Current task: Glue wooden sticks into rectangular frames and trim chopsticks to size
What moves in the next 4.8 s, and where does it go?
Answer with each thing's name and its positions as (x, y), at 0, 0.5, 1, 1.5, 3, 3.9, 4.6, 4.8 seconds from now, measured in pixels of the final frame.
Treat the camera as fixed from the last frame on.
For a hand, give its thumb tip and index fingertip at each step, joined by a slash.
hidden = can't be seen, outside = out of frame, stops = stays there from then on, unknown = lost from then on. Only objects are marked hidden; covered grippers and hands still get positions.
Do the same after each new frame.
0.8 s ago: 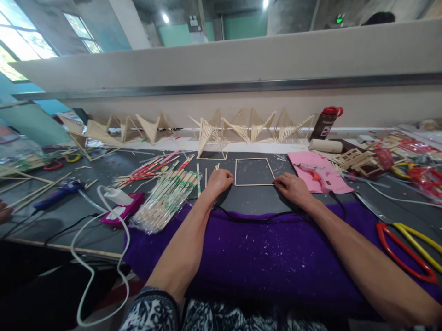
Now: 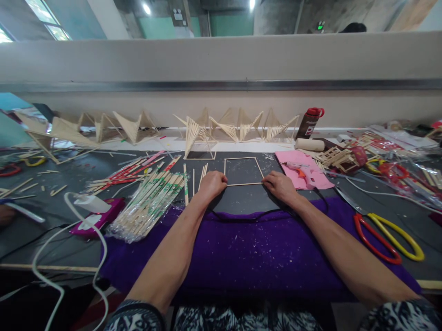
left hand: (224, 185)/(226, 183) (223, 185)/(227, 184) (224, 184)/(227, 184) (225, 183)/(227, 183) (224, 182)/(227, 182) (221, 181)/(226, 178) (225, 178)/(226, 176) (224, 177)/(225, 174)

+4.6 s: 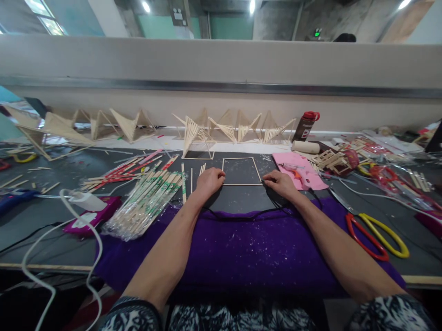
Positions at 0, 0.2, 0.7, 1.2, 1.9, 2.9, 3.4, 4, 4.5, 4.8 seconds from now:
left hand: (223, 178)/(224, 176) (222, 177)/(223, 175) (219, 177)/(220, 174) (224, 189)/(225, 182) (219, 179)/(222, 178) (223, 186)/(225, 184) (223, 184)/(225, 184) (223, 188)/(227, 187) stops
right hand: (267, 182)/(263, 181) (264, 185)/(260, 181) (263, 184)/(260, 182) (261, 183)/(259, 181) (261, 183)/(259, 183) (261, 182)/(259, 183) (262, 182)/(260, 183) (266, 187)/(264, 188) stops

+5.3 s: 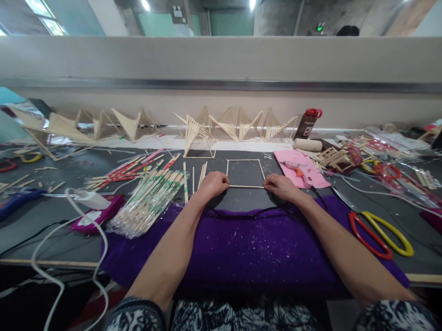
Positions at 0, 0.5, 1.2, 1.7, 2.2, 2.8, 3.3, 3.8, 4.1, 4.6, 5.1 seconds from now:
wooden stick: (246, 187) (246, 178) (238, 170) (235, 167) (234, 170) (223, 163) (244, 193) (244, 196) (244, 194) (243, 192) (237, 184)
left hand: (226, 186)/(228, 186) (228, 177)/(231, 175) (242, 169)/(242, 168) (236, 166)/(238, 164) (238, 167)/(237, 167) (223, 159)/(223, 159) (254, 189)/(254, 195) (255, 193)/(254, 198) (249, 196)/(249, 198) (250, 191)/(249, 194) (244, 180)/(242, 187)
right hand: (269, 187)/(266, 188) (269, 181)/(265, 180) (255, 183)/(254, 187) (255, 183)/(251, 188) (251, 187)/(253, 189) (260, 178)/(263, 183) (266, 177)/(261, 171) (263, 181)/(260, 179) (263, 189)/(261, 190) (266, 180)/(266, 180) (277, 157)/(275, 157)

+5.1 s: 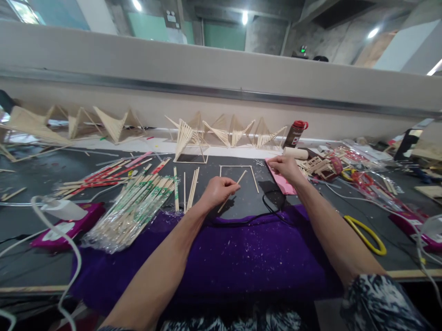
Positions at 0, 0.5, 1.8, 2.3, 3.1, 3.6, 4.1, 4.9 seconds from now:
pink hot glue gun: hidden hidden (299, 170) (291, 162) (281, 169) stops
right hand: (270, 165)/(268, 165) (268, 150)/(265, 150) (298, 170)/(298, 172) (297, 175)/(293, 165) (282, 173)/(276, 172) (281, 173)/(278, 180) stops

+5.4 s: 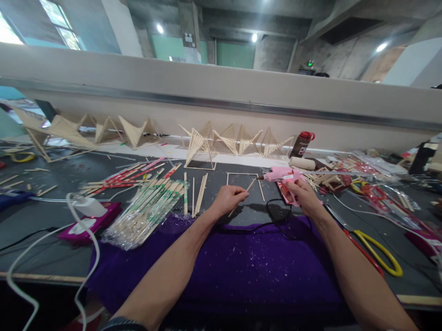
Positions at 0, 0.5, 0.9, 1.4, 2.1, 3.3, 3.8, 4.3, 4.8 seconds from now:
wooden stick: (242, 196) (242, 196) (242, 198) (242, 199) (240, 197) (225, 173) stops
pink hot glue gun: (284, 177) (284, 177) (283, 176) (284, 177) (283, 180) (278, 181) stops
left hand: (247, 194)/(247, 201) (247, 194)/(246, 202) (247, 194)/(246, 202) (247, 195)/(246, 203) (246, 193)/(244, 202) (222, 171)/(225, 168) stops
right hand: (287, 182)/(287, 191) (285, 183)/(285, 191) (286, 183)/(286, 190) (285, 182)/(285, 191) (284, 184)/(284, 194) (281, 185)/(278, 193) (278, 188)/(278, 195) stops

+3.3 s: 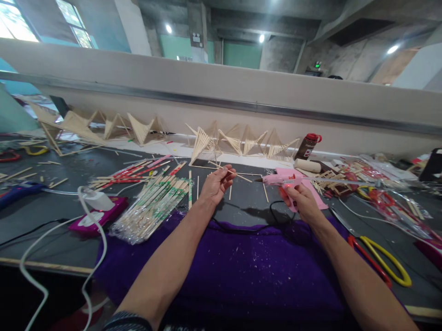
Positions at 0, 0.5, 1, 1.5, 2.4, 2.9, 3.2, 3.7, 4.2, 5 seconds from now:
wooden stick: (230, 172) (231, 172) (230, 172) (231, 172) (237, 174) (238, 175) (241, 178) (251, 183) (252, 189) (250, 197)
pink hot glue gun: (285, 182) (282, 184) (282, 184) (282, 184) (295, 177) (302, 174) (309, 182) (307, 184) stops
left hand: (227, 170)/(230, 168) (229, 170)/(231, 168) (229, 170)/(232, 168) (229, 171)/(232, 169) (234, 172)/(238, 170) (235, 173)/(238, 171) (237, 174)/(240, 172) (255, 186)/(260, 180) (258, 191)/(257, 191) (254, 197)/(250, 200)
right hand: (287, 187)/(283, 195) (283, 189)/(283, 196) (283, 189)/(283, 197) (282, 190)/(283, 199) (293, 190)/(287, 180) (297, 189)/(295, 177) (305, 183)/(303, 185) (311, 186)/(317, 188) (283, 191)/(281, 189) (274, 200)/(269, 200)

